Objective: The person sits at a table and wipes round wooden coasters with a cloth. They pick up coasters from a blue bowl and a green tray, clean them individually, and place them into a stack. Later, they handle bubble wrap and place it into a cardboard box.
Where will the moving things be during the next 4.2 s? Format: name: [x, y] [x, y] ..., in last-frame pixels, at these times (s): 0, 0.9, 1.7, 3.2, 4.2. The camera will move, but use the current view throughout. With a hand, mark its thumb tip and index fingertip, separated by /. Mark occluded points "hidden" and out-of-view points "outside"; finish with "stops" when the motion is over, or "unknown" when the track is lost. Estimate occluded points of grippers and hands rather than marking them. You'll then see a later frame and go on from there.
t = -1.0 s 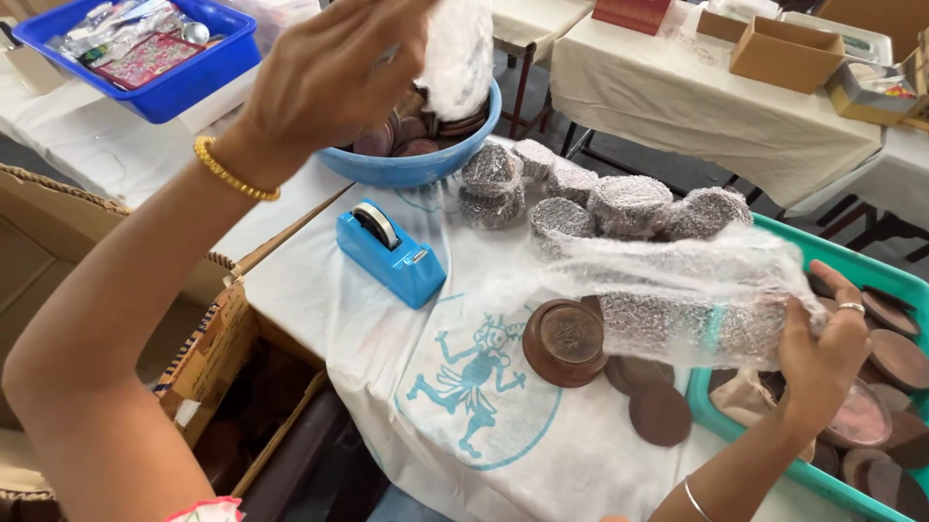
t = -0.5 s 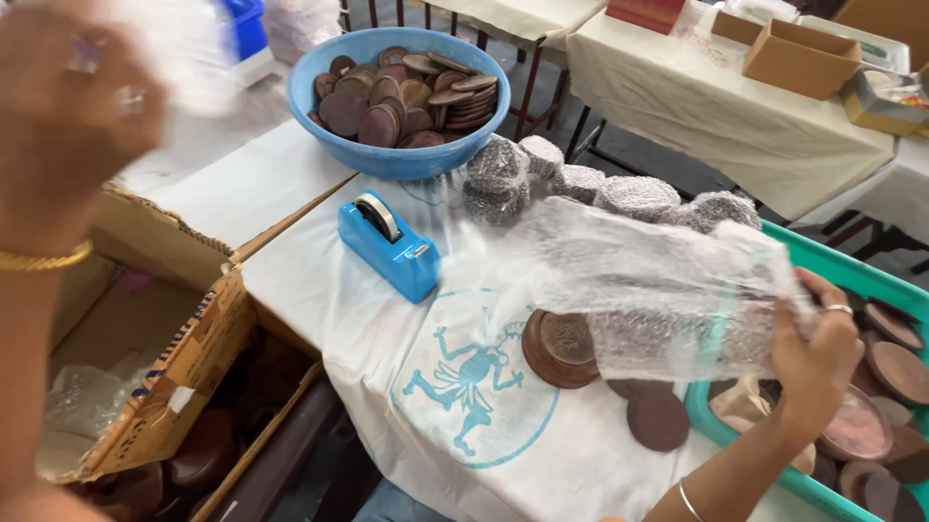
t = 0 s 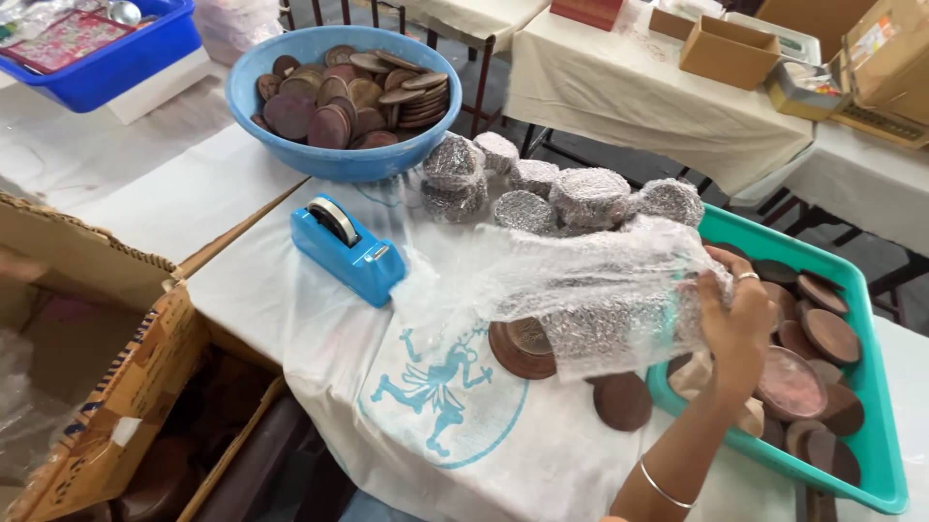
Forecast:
bubble wrap sheet: [602, 294] [605, 260] [547, 270] [574, 281] [595, 272]
right hand: [703, 273]/[715, 253] [727, 264]/[735, 262] [544, 264]/[588, 212] [661, 243]/[703, 246] [700, 243]/[746, 248]

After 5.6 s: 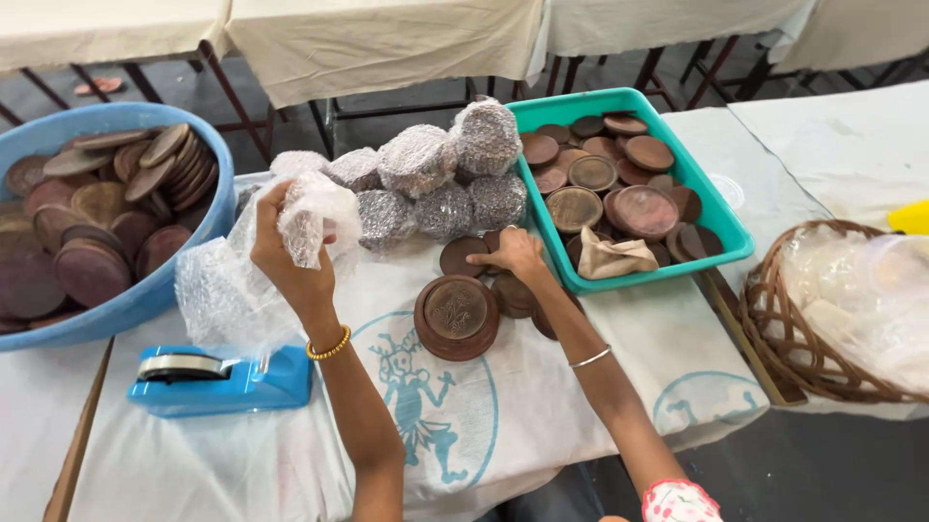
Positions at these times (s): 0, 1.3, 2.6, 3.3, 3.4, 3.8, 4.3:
bubble wrap sheet: [264, 268] [258, 276] [302, 264] [308, 255] [313, 256] [312, 263] [316, 280]
reddish-brown wooden coaster: [549, 319] [549, 319] [549, 319] [581, 358] [585, 307] [622, 234] hidden
olive-brown wooden coaster: [514, 294] [521, 294] [572, 234] [621, 250] [621, 250] hidden hidden
dark brown wooden coaster: [464, 258] [528, 283] [583, 227] [640, 253] [640, 253] hidden hidden
left hand: [308, 212]/[294, 181] [326, 226]/[313, 193] [366, 228]/[366, 196] [368, 229]/[372, 191] [370, 229]/[373, 190] [367, 239]/[373, 191] [371, 243]/[389, 201]
right hand: [469, 261]/[509, 246] [532, 326]/[517, 261] [558, 251]/[583, 225] [588, 367]/[567, 329] [588, 313]/[590, 298] [598, 260]/[628, 221] [563, 221]/[598, 171]

